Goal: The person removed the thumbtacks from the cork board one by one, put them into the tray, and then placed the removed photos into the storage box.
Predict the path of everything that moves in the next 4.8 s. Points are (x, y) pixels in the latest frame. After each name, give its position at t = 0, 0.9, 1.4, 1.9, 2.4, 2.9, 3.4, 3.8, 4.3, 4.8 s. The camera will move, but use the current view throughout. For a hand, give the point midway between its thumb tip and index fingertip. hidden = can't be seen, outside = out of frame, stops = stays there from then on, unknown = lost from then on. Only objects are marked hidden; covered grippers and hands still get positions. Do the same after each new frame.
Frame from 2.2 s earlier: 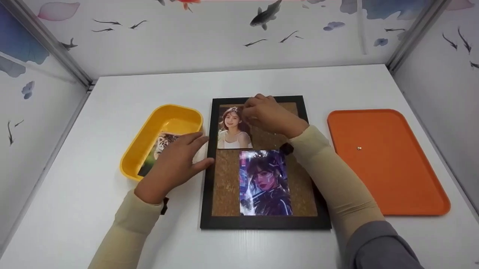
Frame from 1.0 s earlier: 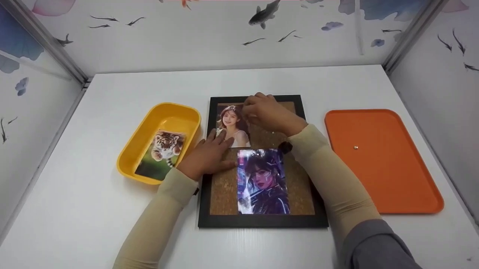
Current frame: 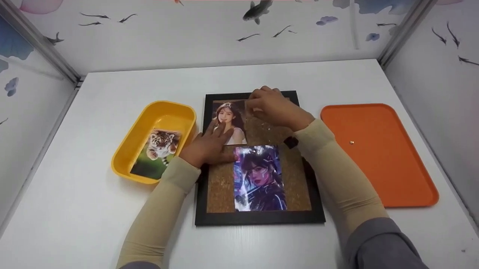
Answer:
small metal thumbtack: (249, 108) (307, 111) (329, 120) (346, 131) (355, 135) (356, 136) (356, 138) hidden hidden hidden
right hand: (255, 117) (310, 114) (333, 125) (348, 134) (360, 138) (360, 139) (359, 138) (346, 134) (319, 129) (288, 125)

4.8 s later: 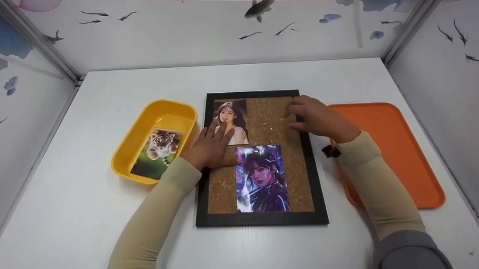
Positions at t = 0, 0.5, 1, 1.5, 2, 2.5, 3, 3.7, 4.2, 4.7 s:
right hand: (290, 125) (270, 125) (257, 120) (248, 111) (243, 108) (240, 105) (242, 97) (245, 104) (244, 110) (245, 113)

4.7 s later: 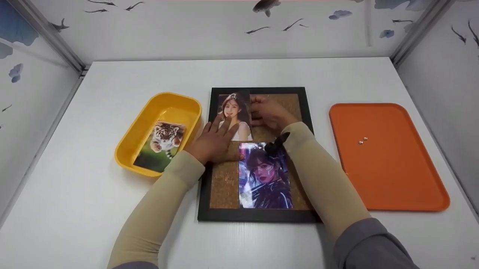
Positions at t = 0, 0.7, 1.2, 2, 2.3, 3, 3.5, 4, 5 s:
yellow plastic storage box: (159, 134) (159, 134) (159, 134) (162, 135) (164, 135) (170, 137) stops

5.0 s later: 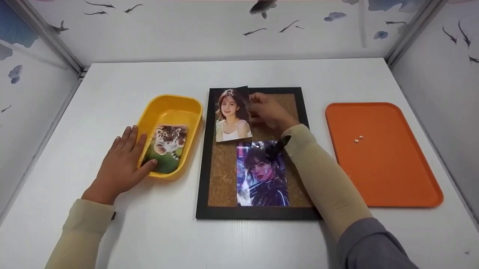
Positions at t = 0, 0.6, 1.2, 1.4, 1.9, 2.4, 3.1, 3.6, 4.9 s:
photo of woman in white top: (233, 114) (231, 108) (223, 107) (221, 107) (211, 110) (204, 112) (183, 119) (170, 125) (161, 133)
right hand: (250, 106) (250, 99) (244, 98) (241, 98) (232, 101) (223, 103) (203, 108) (189, 114) (179, 124)

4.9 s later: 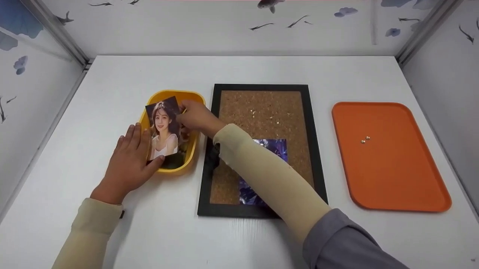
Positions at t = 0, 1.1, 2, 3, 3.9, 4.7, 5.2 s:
photo of woman in white top: (164, 129) (164, 134) (162, 137) (168, 141) stops
right hand: (183, 120) (179, 126) (173, 128) (190, 133) (264, 136) (275, 142) (267, 144)

